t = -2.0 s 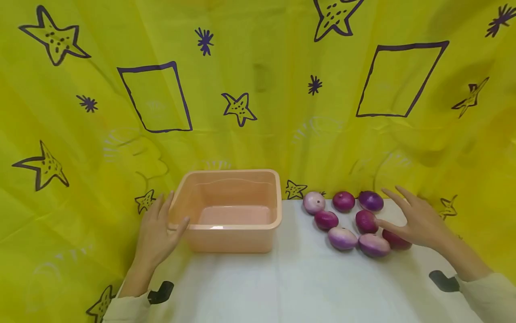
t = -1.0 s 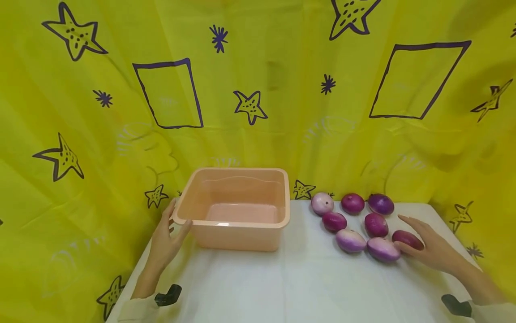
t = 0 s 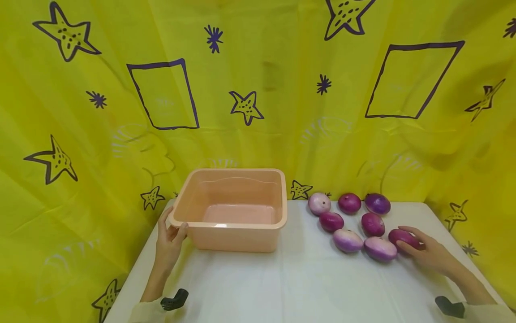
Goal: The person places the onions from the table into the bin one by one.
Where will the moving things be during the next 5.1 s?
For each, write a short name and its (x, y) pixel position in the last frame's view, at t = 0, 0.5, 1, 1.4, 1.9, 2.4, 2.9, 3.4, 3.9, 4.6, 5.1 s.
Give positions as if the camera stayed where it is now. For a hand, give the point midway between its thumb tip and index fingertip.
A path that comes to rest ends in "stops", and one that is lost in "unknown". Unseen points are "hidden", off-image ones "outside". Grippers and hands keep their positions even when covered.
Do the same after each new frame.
magenta red onion: (403, 240) (403, 240) (405, 228) (393, 206) (364, 181) (323, 166) (281, 168) (252, 173) (240, 181) (247, 213) (247, 213)
right hand: (403, 236) (404, 238) (405, 229) (392, 207) (363, 183) (321, 168) (280, 169) (250, 176) (237, 184) (241, 179) (273, 171)

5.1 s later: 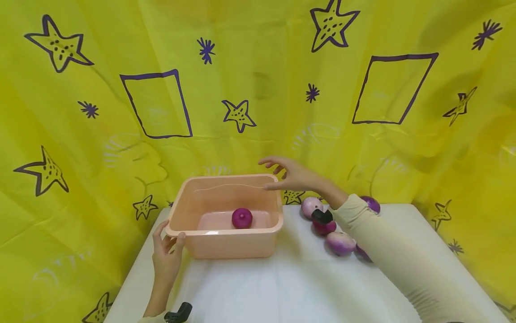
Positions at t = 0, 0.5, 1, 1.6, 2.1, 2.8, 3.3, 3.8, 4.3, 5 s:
magenta red onion: (363, 227) (363, 227) (363, 227) (364, 226) (364, 225) (364, 225) (366, 223) (366, 212) (362, 199) (351, 175)
right hand: (266, 176) (317, 180) (352, 201) (370, 222) (369, 226) (369, 226) (368, 223) (368, 214) (365, 199) (353, 176)

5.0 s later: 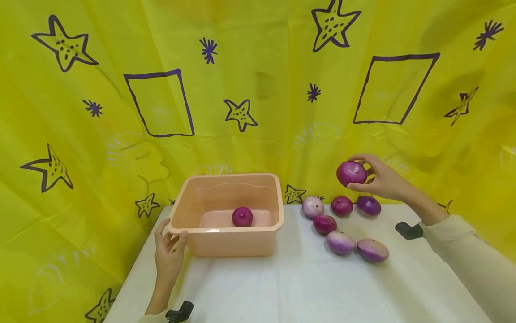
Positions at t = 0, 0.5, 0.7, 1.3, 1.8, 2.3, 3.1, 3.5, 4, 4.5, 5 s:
magenta red onion: (352, 174) (334, 167) (325, 165) (284, 168) (251, 178) (234, 185) (203, 225) hidden hidden hidden hidden
right hand: (354, 175) (336, 168) (326, 167) (285, 169) (251, 179) (234, 185) (230, 184) (235, 180) (272, 173) (319, 176) (357, 195)

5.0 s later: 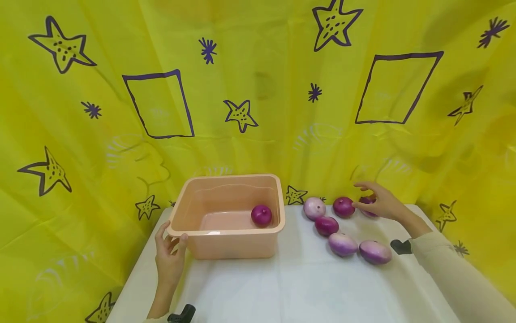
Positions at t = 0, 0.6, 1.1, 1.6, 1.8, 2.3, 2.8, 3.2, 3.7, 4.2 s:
dark purple onion: (369, 206) (371, 207) (371, 206) (371, 206) (371, 208) (374, 208) (370, 187) (366, 180) (354, 175) (322, 171)
right hand: (359, 196) (375, 205) (373, 207) (373, 207) (373, 209) (374, 209) (372, 189) (369, 180) (357, 176) (325, 172)

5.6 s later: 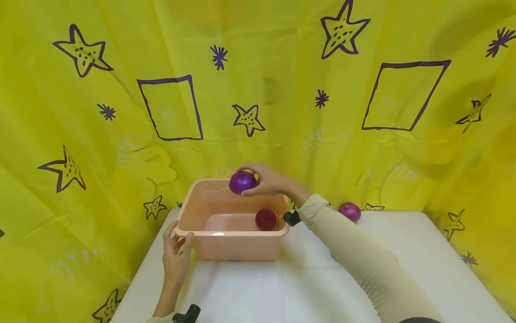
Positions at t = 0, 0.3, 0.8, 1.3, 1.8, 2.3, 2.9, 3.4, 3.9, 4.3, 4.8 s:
dark purple onion: (243, 183) (238, 189) (243, 223) stops
right hand: (243, 185) (237, 190) (237, 191) (239, 187) (265, 181) (316, 186) (364, 219) (382, 247) (383, 255) stops

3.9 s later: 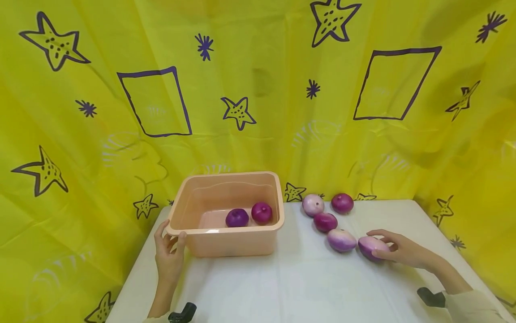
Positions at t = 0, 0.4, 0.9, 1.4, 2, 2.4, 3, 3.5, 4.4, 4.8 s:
pale pink and purple onion: (373, 249) (373, 249) (373, 249) (374, 247) (382, 212) (379, 187) (352, 173) (305, 167) (242, 178) (236, 184)
right hand: (376, 244) (375, 244) (375, 244) (376, 243) (383, 211) (380, 188) (352, 174) (304, 167) (240, 180) (234, 185)

